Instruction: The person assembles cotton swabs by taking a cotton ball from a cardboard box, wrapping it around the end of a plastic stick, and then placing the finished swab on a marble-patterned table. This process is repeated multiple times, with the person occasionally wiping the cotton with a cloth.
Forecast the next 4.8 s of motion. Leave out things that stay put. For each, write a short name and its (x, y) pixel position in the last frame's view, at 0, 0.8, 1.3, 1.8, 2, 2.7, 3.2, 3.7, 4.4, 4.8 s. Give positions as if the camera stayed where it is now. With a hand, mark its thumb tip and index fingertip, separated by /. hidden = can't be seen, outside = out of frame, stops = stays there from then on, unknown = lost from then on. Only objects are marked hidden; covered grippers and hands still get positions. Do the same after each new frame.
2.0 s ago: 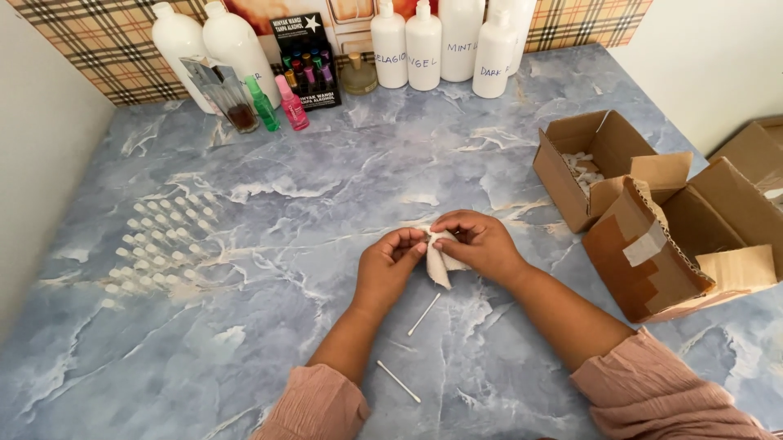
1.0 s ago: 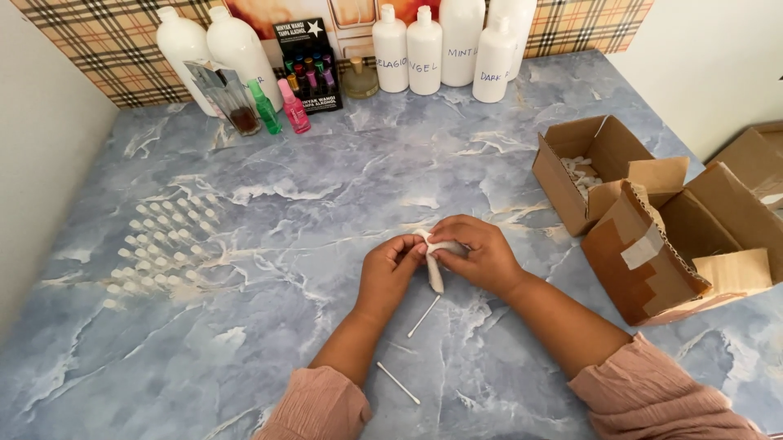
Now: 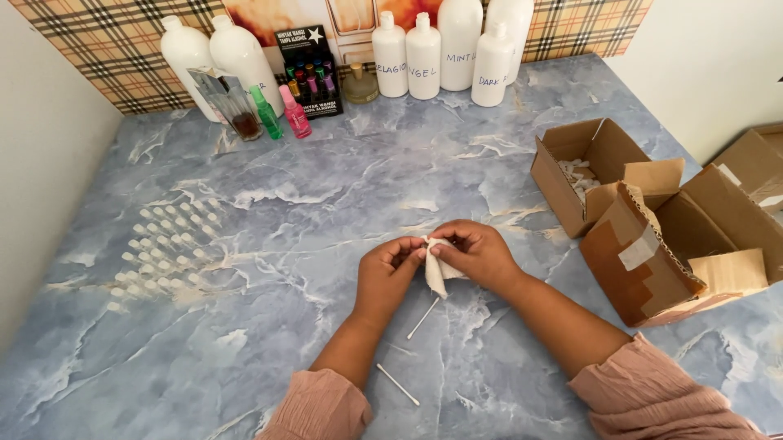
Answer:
small white cloth: (438, 266) (435, 262) (436, 268) (426, 251) (428, 256) (427, 258) (431, 267) stops

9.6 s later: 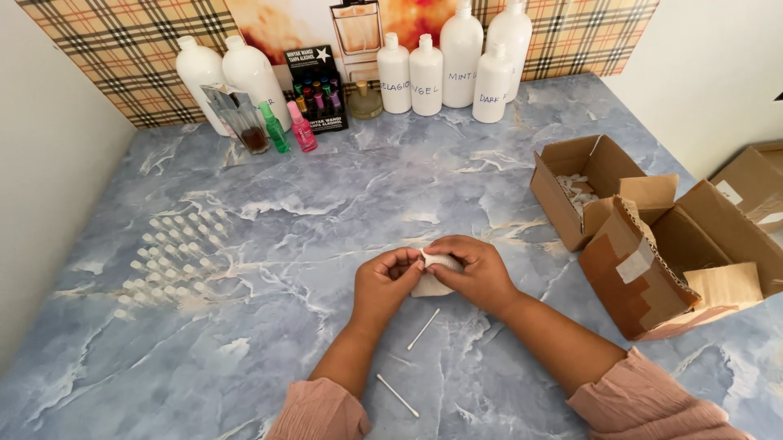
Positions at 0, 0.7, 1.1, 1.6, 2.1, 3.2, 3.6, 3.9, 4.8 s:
small white cloth: (433, 276) (433, 278) (425, 263) (432, 278) (426, 269) (426, 266) (434, 275) (428, 269) (434, 273)

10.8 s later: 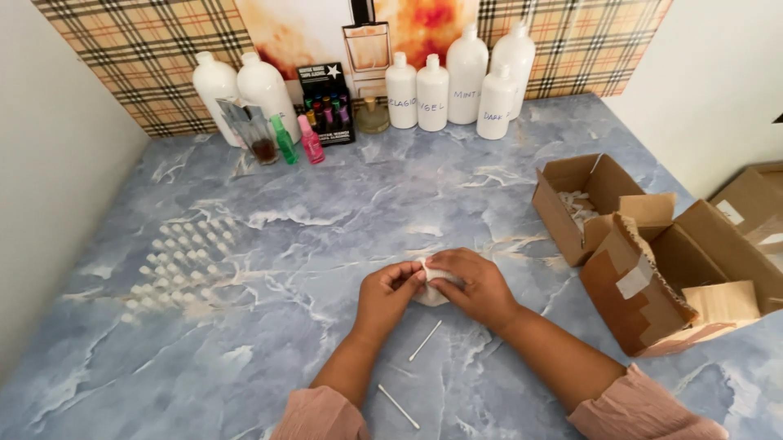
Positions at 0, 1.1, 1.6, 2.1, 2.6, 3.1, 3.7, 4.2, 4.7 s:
small white cloth: (434, 285) (435, 287) (442, 280) (438, 275) (444, 287) (444, 281) (455, 286) (446, 292) (446, 292)
small clear glass vial: (415, 273) (420, 266) (418, 264) (419, 263) (421, 271) (419, 268) (403, 261) stops
white cotton swab: (426, 340) (426, 340) (426, 340) (426, 340) (426, 340) (426, 340) (426, 340) (425, 341) (432, 267)
left hand: (424, 275)/(422, 266) (429, 271)/(421, 259) (422, 269)/(421, 259) (424, 267)/(420, 258) (432, 276)/(421, 265) (429, 273)/(422, 262) (412, 260)/(409, 257) stops
right hand: (430, 280)/(426, 265) (434, 267)/(435, 250) (430, 272)/(429, 251) (431, 273)/(432, 259) (429, 270)/(431, 254) (431, 274)/(429, 258) (453, 271)/(448, 255) (431, 345)/(428, 333) (445, 273)/(439, 263)

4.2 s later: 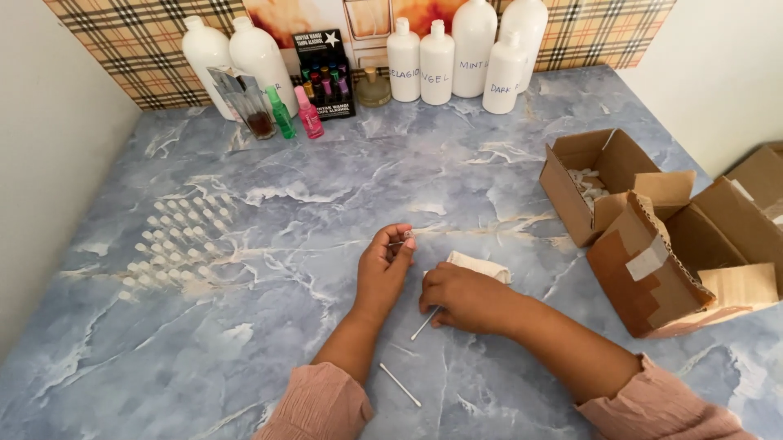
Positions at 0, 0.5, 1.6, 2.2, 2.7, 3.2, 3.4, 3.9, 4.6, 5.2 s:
small clear glass vial: (401, 238) (402, 242) (410, 252) (411, 254) (405, 246) stops
white cotton swab: (426, 321) (434, 247) (431, 246) (428, 252) (425, 242) (430, 248) (430, 246) (429, 249) (429, 246) (435, 242)
left hand: (411, 240)/(410, 230) (414, 243)/(412, 233) (432, 254)/(425, 240) (432, 258)/(423, 235) (422, 251)/(414, 234) (425, 255)/(421, 238) (423, 254)/(419, 237) (424, 254)/(422, 237) (425, 255)/(420, 239) (422, 252)/(415, 235)
right hand: (431, 325)/(429, 313) (447, 253)/(442, 243) (451, 238)/(452, 244) (441, 248)/(446, 249) (447, 242)/(443, 242) (448, 242)/(446, 243) (447, 243)/(445, 243) (447, 246)/(446, 246) (445, 243)/(444, 244) (453, 248)/(451, 248)

